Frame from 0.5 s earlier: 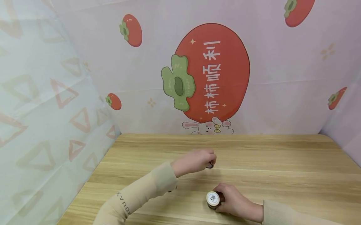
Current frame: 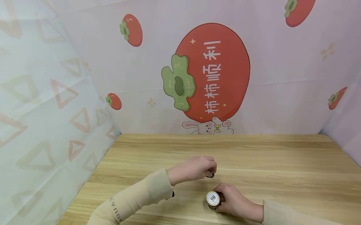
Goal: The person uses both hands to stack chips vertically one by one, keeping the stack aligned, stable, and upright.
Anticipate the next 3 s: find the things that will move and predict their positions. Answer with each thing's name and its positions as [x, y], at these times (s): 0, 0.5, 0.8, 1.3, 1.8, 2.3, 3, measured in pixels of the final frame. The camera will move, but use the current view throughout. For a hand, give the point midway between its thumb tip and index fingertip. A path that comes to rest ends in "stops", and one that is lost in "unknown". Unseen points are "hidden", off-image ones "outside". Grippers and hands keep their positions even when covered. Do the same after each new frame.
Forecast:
blue and white poker chip marked 10: [209, 174] [210, 182] [210, 187] [210, 193] [212, 197] [213, 198] hidden
left hand: [210, 175] [211, 182] [211, 185] [210, 190] [211, 193] [211, 194] unknown

